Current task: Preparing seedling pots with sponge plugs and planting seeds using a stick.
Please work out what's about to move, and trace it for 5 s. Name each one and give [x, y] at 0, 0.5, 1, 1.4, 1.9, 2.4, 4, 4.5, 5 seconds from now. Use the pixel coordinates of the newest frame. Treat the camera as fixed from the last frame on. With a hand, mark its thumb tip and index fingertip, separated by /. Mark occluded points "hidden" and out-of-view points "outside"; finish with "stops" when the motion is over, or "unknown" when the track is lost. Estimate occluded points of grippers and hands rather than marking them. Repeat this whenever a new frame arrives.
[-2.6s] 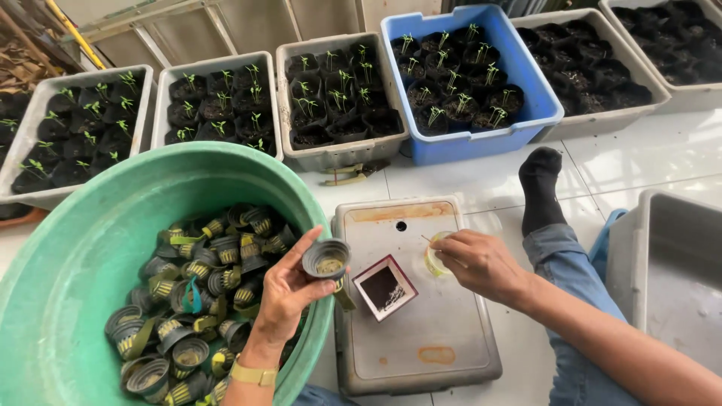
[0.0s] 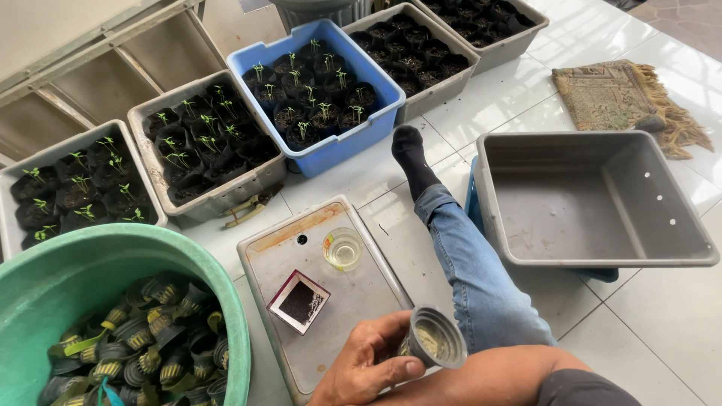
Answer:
gray net pot with sponge plug: [433, 339] [367, 301] [187, 343] [205, 345] [193, 354] [199, 345] hidden [223, 375] [233, 355]
thin wooden stick: hidden hidden [485, 340] [435, 244] [455, 327] [425, 247] [442, 261] [437, 287] [349, 263]
left hand: [418, 371]/[440, 332] [360, 330]/[373, 307] [203, 360]/[193, 335] [216, 363]/[205, 339] [214, 367]/[197, 342] [219, 360]/[205, 334] unknown

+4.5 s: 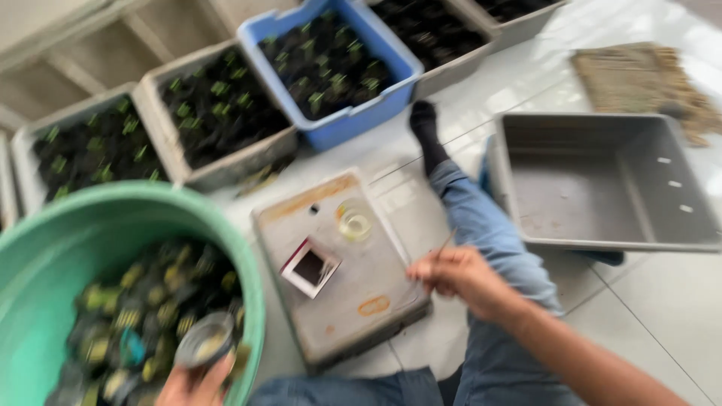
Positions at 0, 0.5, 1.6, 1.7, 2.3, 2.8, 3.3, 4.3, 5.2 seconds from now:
gray net pot with sponge plug: [206, 343] [217, 322] [235, 318] [236, 317] [238, 312] [266, 298] [281, 322] [304, 350] [321, 345]
thin wooden stick: [429, 265] [339, 236] [331, 251] [329, 252] [336, 225] [363, 204] [368, 223] [387, 307] [400, 331]
left hand: [243, 369]/[229, 347] [242, 342]/[190, 308] [253, 343]/[208, 302] [254, 342]/[209, 300] [256, 335]/[213, 295] [287, 320]/[240, 282] [300, 344]/[248, 306] [308, 378]/[267, 342] [338, 366]/[291, 326]
right hand: [423, 270]/[415, 275] [336, 244]/[335, 246] [324, 261]/[320, 257] [322, 263]/[318, 257] [333, 229]/[331, 232] [368, 193]/[363, 204] [379, 211]/[366, 219] [378, 316]/[363, 310] [416, 324]/[398, 321]

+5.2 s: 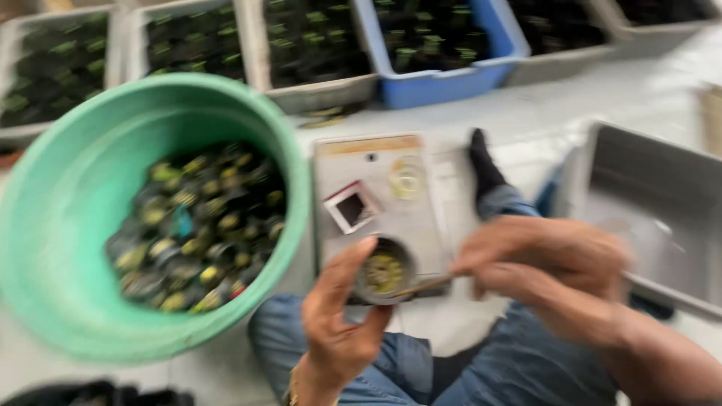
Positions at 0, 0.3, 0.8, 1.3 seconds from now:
gray net pot with sponge plug: [381, 271] [393, 278] stops
thin wooden stick: [479, 271] [516, 280] [508, 272] [506, 274]
left hand: [388, 296]/[363, 243] [392, 300]/[369, 246] [393, 304]/[374, 250] [394, 305]/[376, 254]
right hand: [499, 268]/[479, 262] [495, 279]/[481, 270] [488, 266]/[481, 256] [466, 276]/[462, 264]

